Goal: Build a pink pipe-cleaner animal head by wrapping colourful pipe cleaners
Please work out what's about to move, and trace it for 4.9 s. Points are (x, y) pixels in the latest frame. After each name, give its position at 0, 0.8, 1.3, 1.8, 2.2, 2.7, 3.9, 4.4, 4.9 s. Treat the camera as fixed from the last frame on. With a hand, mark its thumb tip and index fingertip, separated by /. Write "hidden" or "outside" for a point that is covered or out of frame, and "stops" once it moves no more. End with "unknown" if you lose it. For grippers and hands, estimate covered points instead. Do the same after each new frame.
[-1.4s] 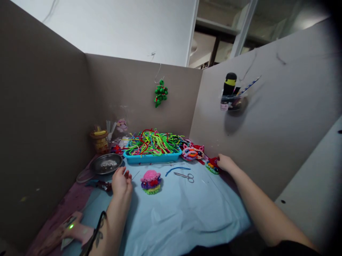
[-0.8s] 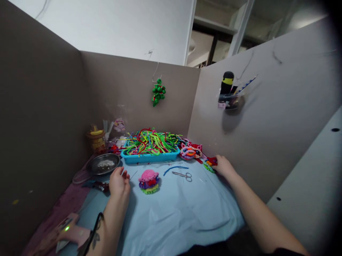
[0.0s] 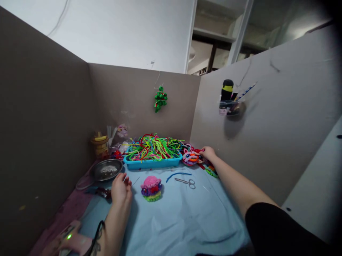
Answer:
right hand: (201, 152)/(201, 152) (203, 145)/(197, 141) (154, 153)/(151, 152) unknown

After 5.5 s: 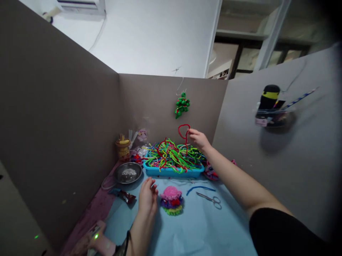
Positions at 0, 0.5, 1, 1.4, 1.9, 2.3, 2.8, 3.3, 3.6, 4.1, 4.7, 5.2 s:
red pipe cleaner: (184, 132) (173, 181) (160, 189) (161, 195) (172, 203) (176, 196) (181, 193) (180, 193) (183, 197) (184, 198) (179, 197) (180, 196)
left hand: (153, 178)/(151, 178) (182, 193)/(179, 188) (176, 188)/(174, 184) (172, 184)/(170, 175) (178, 195)/(180, 192) (175, 194)/(174, 195) (180, 195)/(182, 194) (179, 194)/(179, 200) (182, 197)/(180, 204) (184, 200)/(185, 202) (178, 197)/(180, 199) (180, 198)/(183, 197)
right hand: (189, 137)/(186, 131) (181, 187)/(176, 178) (179, 195)/(177, 191) (186, 190)/(183, 191) (183, 191)/(180, 192) (182, 195)/(178, 192) (185, 190)/(185, 193) (184, 194)/(181, 188) (186, 197)/(182, 195) (187, 195)/(184, 197) (183, 200)/(177, 194) (183, 195)/(178, 194)

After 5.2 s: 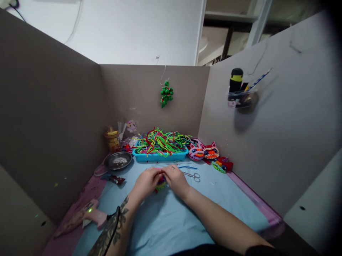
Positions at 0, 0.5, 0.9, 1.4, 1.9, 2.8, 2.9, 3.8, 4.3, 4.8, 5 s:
right hand: (164, 173)/(160, 172) (166, 167)/(168, 168) (165, 167)/(167, 167) (164, 169)/(163, 168) (163, 174)/(157, 171) (168, 167)/(169, 167) (167, 168)/(169, 167) (166, 168)/(164, 166) (167, 172)/(166, 174) (169, 167)/(170, 171) (169, 167)/(170, 170)

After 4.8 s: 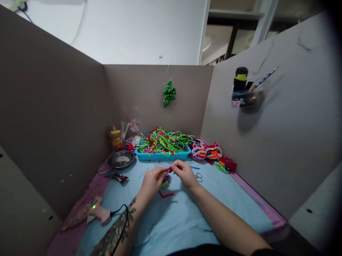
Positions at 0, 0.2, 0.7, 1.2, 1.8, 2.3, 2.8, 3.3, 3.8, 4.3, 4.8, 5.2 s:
left hand: (165, 173)/(169, 171) (167, 173)/(169, 171) (167, 172)/(167, 174) (167, 176)/(165, 178) (166, 177)/(164, 180) (166, 174)/(167, 175) (165, 173)/(168, 171) (165, 174)/(168, 172) (165, 171)/(167, 172) (162, 172)/(164, 174) (162, 173)/(167, 171) (166, 175)/(169, 172)
right hand: (172, 166)/(172, 170) (171, 166)/(172, 170) (172, 165)/(169, 166) (168, 174)/(165, 169) (167, 178)/(162, 172) (167, 172)/(168, 175) (168, 170)/(171, 176) (168, 171)/(171, 176) (169, 169)/(171, 174) (168, 172)/(165, 166) (169, 172)/(166, 173) (170, 168)/(171, 169)

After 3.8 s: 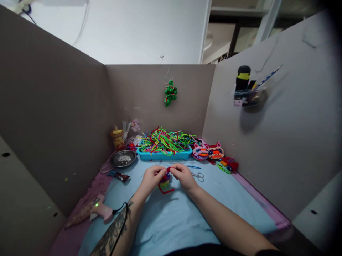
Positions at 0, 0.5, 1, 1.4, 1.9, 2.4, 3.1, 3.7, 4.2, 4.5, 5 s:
left hand: (166, 170)/(168, 171) (163, 171)/(165, 173) (164, 172)/(168, 170) (167, 174)/(170, 171) (170, 173)/(173, 174) (169, 176)/(167, 181) (170, 180)/(166, 183) (167, 178)/(169, 180) (167, 174)/(169, 173) (171, 174)/(170, 175) (170, 173)/(170, 172)
right hand: (170, 169)/(172, 173) (170, 171)/(167, 166) (170, 171)/(167, 172) (171, 167)/(172, 168) (172, 167)/(172, 167) (174, 168)/(171, 165) (173, 172)/(171, 172) (170, 174)/(167, 175) (171, 169)/(172, 174) stops

